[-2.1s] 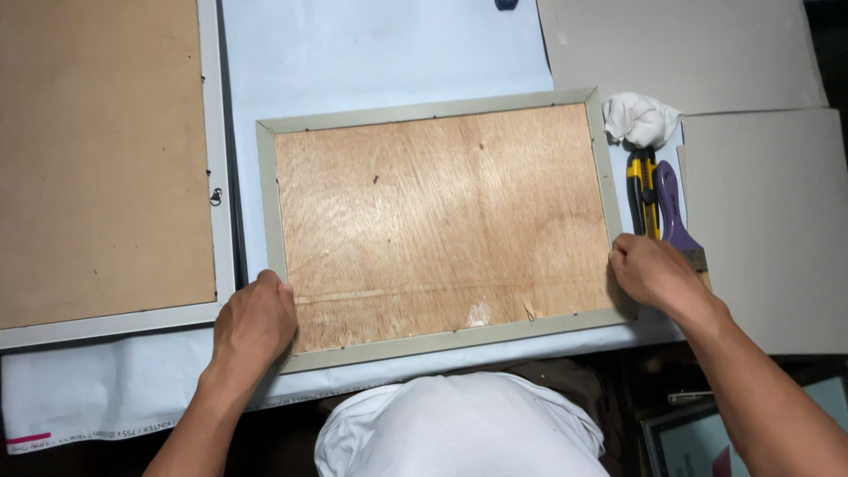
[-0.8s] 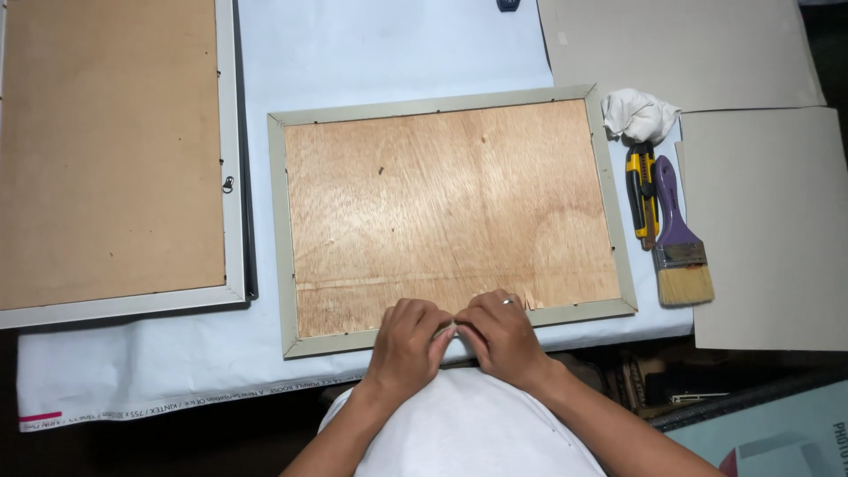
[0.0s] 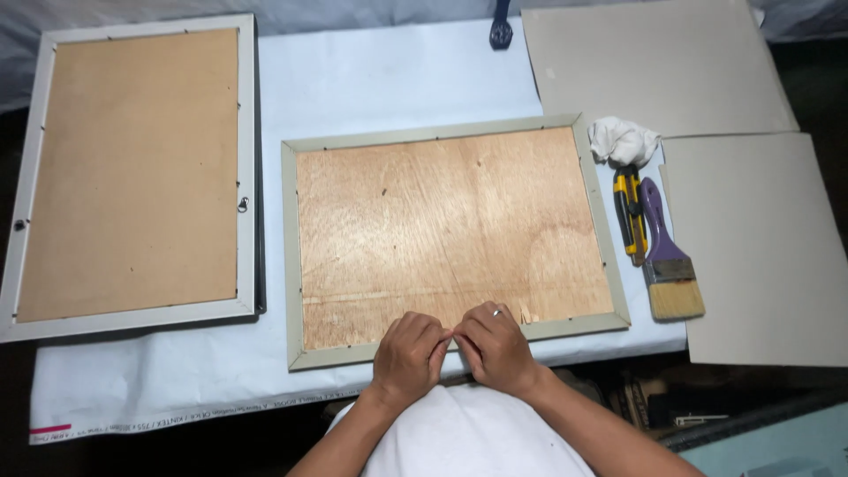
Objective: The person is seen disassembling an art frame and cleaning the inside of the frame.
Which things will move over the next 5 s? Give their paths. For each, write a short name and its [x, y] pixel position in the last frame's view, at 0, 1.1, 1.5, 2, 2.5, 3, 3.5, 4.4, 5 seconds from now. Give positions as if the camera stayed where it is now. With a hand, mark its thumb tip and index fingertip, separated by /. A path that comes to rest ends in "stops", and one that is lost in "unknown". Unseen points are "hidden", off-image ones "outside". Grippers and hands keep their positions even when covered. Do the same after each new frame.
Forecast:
left hand: [444, 336]/[443, 338] [293, 289]/[291, 296] [291, 184]/[286, 190] [284, 180]/[286, 185] [287, 185]/[285, 189] [315, 140]/[310, 140] [314, 143]/[309, 149] [432, 130]/[430, 129] [426, 150]/[421, 134]
right hand: [461, 335]/[458, 337] [596, 258]/[605, 269] [574, 154]/[584, 157] [582, 149]/[584, 157] [570, 151]/[586, 155] [538, 126]/[541, 125] [536, 127]/[538, 130] [437, 137]/[443, 137] [435, 156]/[439, 138]

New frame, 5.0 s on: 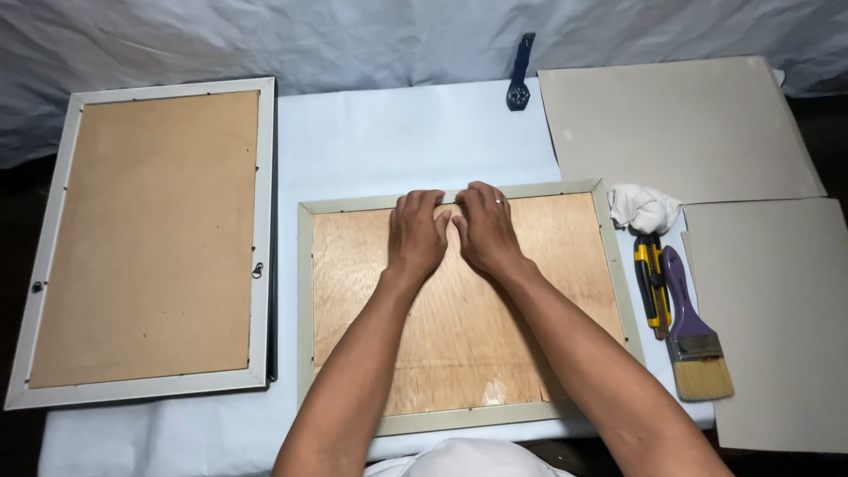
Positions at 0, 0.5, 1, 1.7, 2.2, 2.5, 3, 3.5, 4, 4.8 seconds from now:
left hand: [446, 215]/[442, 199] [327, 330]/[289, 320] [298, 325]/[307, 324] [311, 322]/[303, 307] [326, 295]/[310, 309] [310, 293]/[306, 305] [320, 303]/[317, 305] [330, 316]/[311, 319] [318, 309]/[310, 305] [321, 308]/[308, 305]
right hand: [455, 220]/[459, 202] [551, 291]/[571, 260] [552, 290]/[569, 262] [552, 289]/[570, 260] [548, 285]/[568, 258] [550, 286]/[571, 260] [579, 299]/[595, 264] [580, 296]/[598, 262] [567, 284]/[583, 256] [508, 179]/[527, 199]

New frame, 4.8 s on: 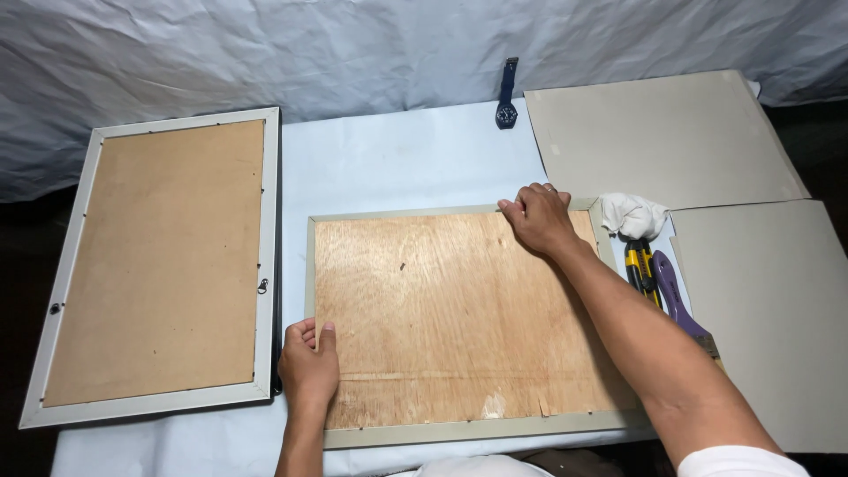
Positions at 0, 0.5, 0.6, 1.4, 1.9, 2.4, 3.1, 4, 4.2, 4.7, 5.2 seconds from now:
plywood backing board: [462, 313] [460, 316] [466, 318] [473, 316] [472, 319] [475, 320] [470, 301] outside outside [543, 114] outside
beige picture frame: [462, 315] [462, 315] [462, 315] [462, 315] [462, 315] [475, 329] [470, 309] stops
left hand: [326, 329]/[314, 327] [321, 332]/[310, 326] [320, 339]/[310, 329] [521, 227]/[494, 225] [519, 229]/[496, 230] [353, 240]/[321, 225] [329, 242]/[314, 233] outside [296, 460]/[303, 442] [382, 298]/[380, 280] [298, 127]/[310, 145]
right hand: [503, 201]/[522, 220] [553, 198]/[552, 206] [586, 207]/[577, 212] [598, 233]/[589, 210] [593, 227]/[595, 208] [588, 226]/[592, 218] [587, 205]/[593, 201] [836, 462]/outside [739, 452]/[720, 408] [748, 246]/[751, 235] [545, 109]/[544, 110]

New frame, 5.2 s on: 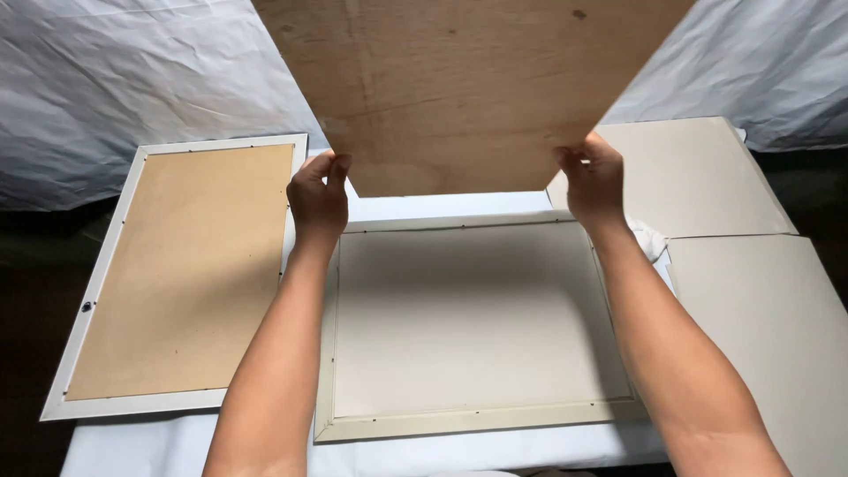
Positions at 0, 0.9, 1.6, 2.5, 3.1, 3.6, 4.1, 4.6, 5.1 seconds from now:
plywood backing board: [464, 46] [419, 72] [428, 108] stops
gray cardboard sheet: [470, 315] [470, 315] [470, 315] [470, 315] [470, 315] [480, 326] [479, 327] [478, 330] [459, 333]
beige picture frame: [470, 318] [470, 318] [470, 318] [470, 318] [470, 318] [480, 333] stops
left hand: [344, 152]/[351, 168] [346, 180]/[335, 160] [351, 305]/[329, 280] [348, 333]/[332, 300] [343, 345]/[330, 316] [335, 337]/[334, 339] [346, 338]/[344, 327] [349, 339]/[350, 357] [317, 338]/[311, 361]
right hand: [556, 148]/[554, 149] [504, 155]/[504, 146] [574, 315]/[598, 291] [641, 322]/[641, 300] [687, 338]/[696, 334] [617, 338]/[624, 320] [598, 342]/[615, 321] [599, 341]/[611, 319] [608, 337]/[617, 316]

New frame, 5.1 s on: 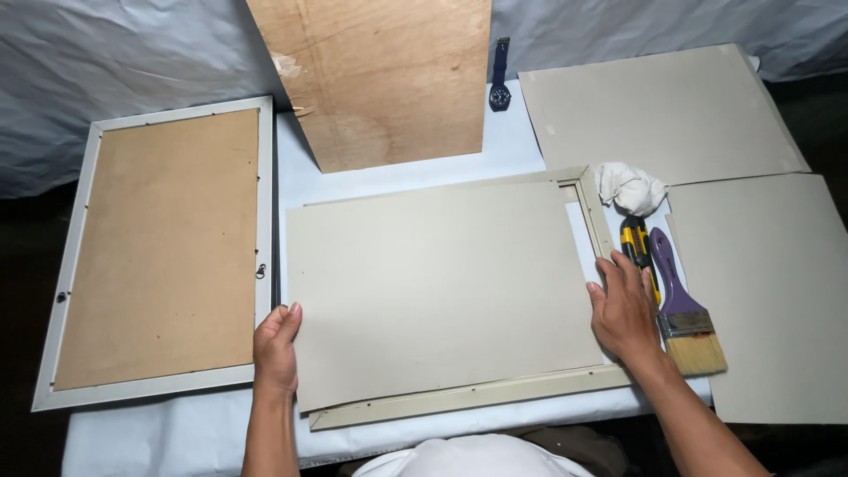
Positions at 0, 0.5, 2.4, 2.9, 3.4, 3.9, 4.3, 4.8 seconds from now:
gray cardboard sheet: [440, 290] [456, 285] outside [810, 292] [774, 282] stops
purple-handled paintbrush: [681, 303] [681, 303] [681, 303] [681, 303] [681, 303] [679, 288] [598, 180] [447, 267]
left hand: [295, 307]/[291, 329] [317, 305]/[303, 293] [337, 317]/[321, 284] [336, 320]/[320, 287] [331, 322]/[315, 286] [332, 323]/[311, 288] [324, 323]/[305, 290] [322, 326]/[303, 295]
right hand: [590, 283]/[599, 261] [637, 268]/[602, 274] outside outside [696, 294]/[708, 271] [679, 285]/[688, 265] [617, 185]/[619, 172] [472, 265]/[466, 257]

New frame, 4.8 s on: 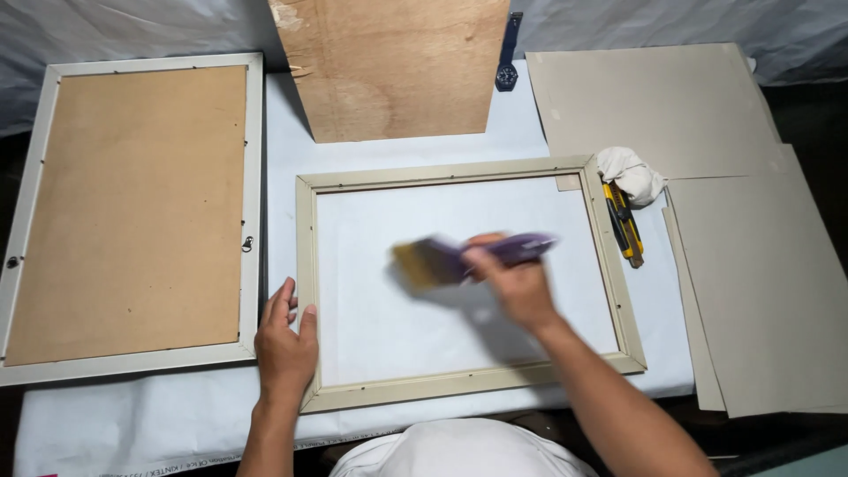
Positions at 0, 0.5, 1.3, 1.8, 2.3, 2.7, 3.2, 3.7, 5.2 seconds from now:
purple-handled paintbrush: [457, 260] [361, 266] [380, 386] [375, 211] [421, 239] [507, 238] [374, 327] [496, 322] [650, 311]
left hand: [308, 313]/[288, 280] [317, 319]/[298, 293] [277, 322]/[267, 294] [314, 326]/[300, 293] stops
right hand: [472, 256]/[465, 247] [355, 276]/[358, 269] [376, 383]/[371, 382] [374, 214]/[368, 202] [421, 245]/[413, 234] [510, 240]/[501, 232] [379, 334]/[371, 324] [497, 332]/[488, 318] [670, 302]/[656, 301]

